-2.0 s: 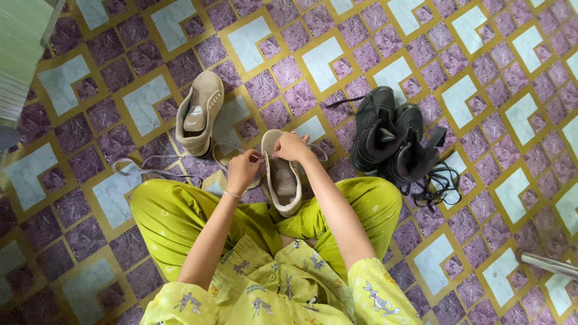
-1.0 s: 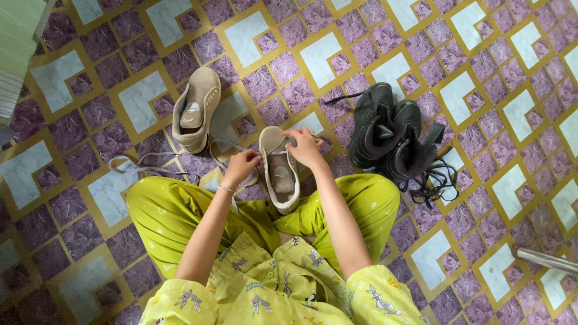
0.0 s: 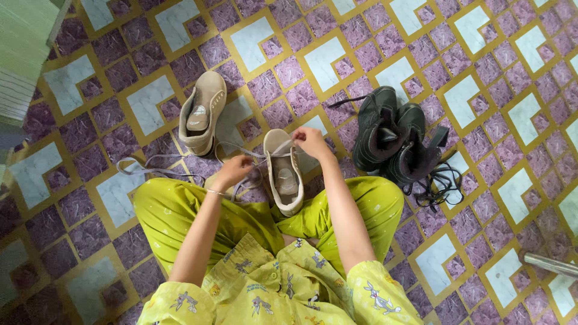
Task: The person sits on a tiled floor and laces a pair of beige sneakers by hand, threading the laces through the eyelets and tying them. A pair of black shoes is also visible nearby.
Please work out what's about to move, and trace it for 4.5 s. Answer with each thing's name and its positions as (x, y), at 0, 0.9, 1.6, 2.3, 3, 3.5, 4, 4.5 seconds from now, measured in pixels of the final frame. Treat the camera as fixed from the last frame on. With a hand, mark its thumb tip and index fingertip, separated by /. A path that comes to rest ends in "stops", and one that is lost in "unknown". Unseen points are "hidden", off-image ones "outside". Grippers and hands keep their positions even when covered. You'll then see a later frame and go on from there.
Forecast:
left hand: (252, 167)/(251, 162) (242, 171)/(239, 170) (259, 162)/(258, 169) (264, 159)/(262, 160) (262, 162)/(261, 157) (260, 164)/(266, 157) (261, 171)/(262, 165) (263, 170)/(264, 166)
right hand: (296, 141)/(294, 136) (281, 148)/(282, 143) (280, 148)/(284, 148) (286, 151)/(285, 149) (286, 150)/(281, 148) (284, 156)/(282, 150) (259, 145)/(265, 142) (262, 157)/(265, 149)

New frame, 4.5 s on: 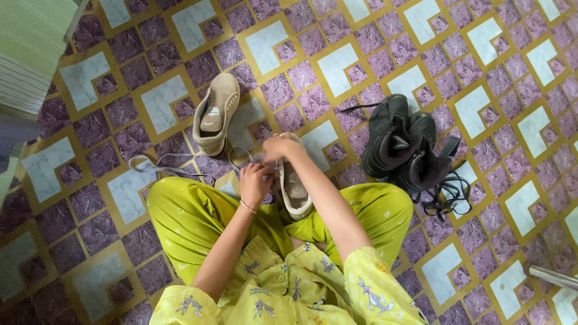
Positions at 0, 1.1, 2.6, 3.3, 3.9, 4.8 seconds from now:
light grey shoelace: (266, 165) (319, 163) (307, 166) (305, 159) (305, 157) (312, 160)
left hand: (271, 176)/(272, 172) (266, 160)/(265, 151) (351, 148)/(353, 144) (304, 150)/(303, 147) (302, 157)/(299, 153) (292, 159)/(292, 156)
right hand: (270, 163)/(273, 154) (410, 170)/(419, 156) (365, 148)/(387, 127) (306, 166)/(308, 159) (305, 167)/(307, 158) (348, 171)/(351, 169)

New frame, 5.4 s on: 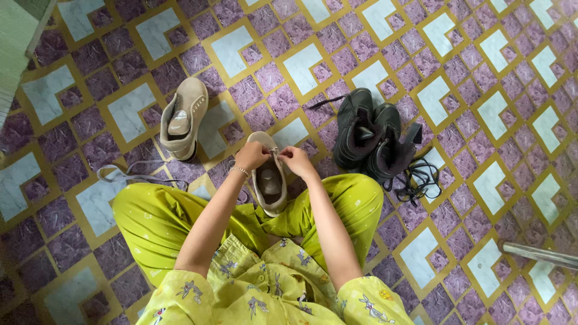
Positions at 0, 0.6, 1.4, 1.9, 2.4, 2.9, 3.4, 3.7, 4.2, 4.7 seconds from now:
light grey shoelace: (275, 153) (291, 160) (279, 151) (287, 157) (276, 150) (276, 152) (268, 156) (267, 157) (270, 156) (273, 155)
left hand: (269, 157)/(268, 153) (270, 159)/(269, 156) (270, 157)/(268, 152) (270, 155)/(269, 151) (273, 157)/(269, 153) (270, 156)/(269, 152) (240, 160)/(242, 157) (251, 158)/(248, 160) (252, 159)/(251, 160) (258, 160)/(260, 165)
right hand: (279, 156)/(281, 154) (328, 170)/(332, 169) (285, 152)/(286, 155) (312, 165)/(315, 165) (282, 159)/(283, 148) (283, 161)/(284, 154) (302, 177)/(305, 171) (288, 158)/(288, 151) (290, 162)/(290, 161) (291, 159)/(291, 154)

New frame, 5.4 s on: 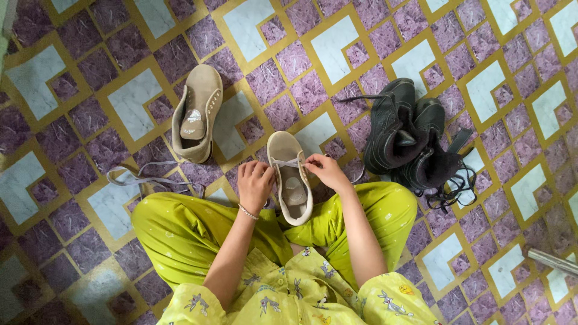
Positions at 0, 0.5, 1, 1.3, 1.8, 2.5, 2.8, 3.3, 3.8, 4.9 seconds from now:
light grey shoelace: (287, 162) (286, 161) (286, 162) (286, 161) (295, 163) (319, 182) (344, 178) (353, 176) (358, 178) (275, 165)
left hand: (273, 174)/(271, 172) (270, 174)/(268, 172) (269, 175)/(267, 174) (264, 177)/(263, 176) (252, 177)/(258, 172) (273, 181)/(266, 173) (328, 183)/(328, 167) (325, 180)/(333, 166) (325, 182)/(334, 167) (272, 179)/(266, 170)
right hand: (307, 166)/(307, 164) (309, 167)/(308, 170) (310, 166)/(310, 168) (311, 165)/(311, 167) (331, 166)/(329, 163) (395, 189)/(394, 182) (400, 180)/(399, 176) (420, 167)/(430, 148) (464, 169)/(472, 147) (284, 168)/(277, 153)

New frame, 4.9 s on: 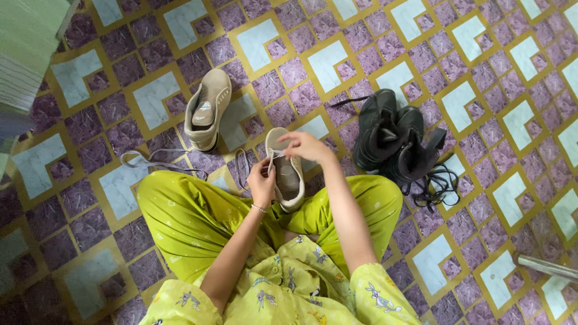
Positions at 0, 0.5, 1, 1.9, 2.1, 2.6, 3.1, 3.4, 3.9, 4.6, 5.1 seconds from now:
light grey shoelace: (275, 154) (274, 156) (273, 156) (272, 156) (273, 157) (263, 166) (277, 154) (277, 155) (268, 161) (274, 158) (275, 155)
left hand: (273, 167)/(268, 158) (270, 167)/(266, 161) (271, 167)/(267, 161) (266, 161)/(269, 160) (267, 160)/(268, 161) (218, 183)/(216, 181) (269, 164)/(267, 159) (261, 165)/(261, 171) (248, 187)/(230, 187) (257, 173)/(256, 178) (258, 173)/(254, 175)
right hand: (284, 154)/(278, 142) (282, 157)/(281, 156) (279, 156)/(279, 156) (277, 157)/(280, 154) (277, 157)/(279, 154) (284, 151)/(282, 150) (290, 147)/(288, 144) (300, 150)/(307, 137) (294, 177)/(310, 149) (294, 177)/(302, 166) (298, 154)/(294, 146)

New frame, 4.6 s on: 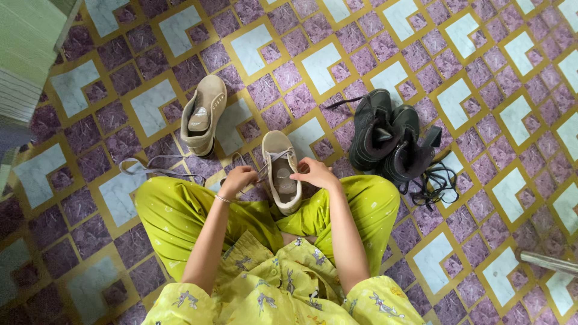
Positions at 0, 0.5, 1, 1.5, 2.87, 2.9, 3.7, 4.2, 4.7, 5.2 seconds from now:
light grey shoelace: (271, 160) (272, 157) (276, 158) (275, 158) (248, 165) (247, 164) (284, 151) (289, 158) (275, 157) (280, 157)
left hand: (255, 175)/(254, 181) (256, 175)/(253, 177) (265, 164)/(263, 165) (258, 165)/(263, 165) (263, 168)/(268, 171) (262, 168)/(268, 170) (266, 168)/(270, 171) (263, 163)/(266, 168) (267, 165)/(268, 171) (271, 164)/(267, 168)
right hand: (292, 178)/(300, 167) (295, 155)/(291, 147) (291, 155)/(290, 151) (292, 156)/(292, 152) (256, 160)/(261, 149) (255, 162)/(260, 151) (298, 132)/(296, 111) (310, 156)/(308, 150) (285, 154)/(286, 152) (291, 156)/(292, 153)

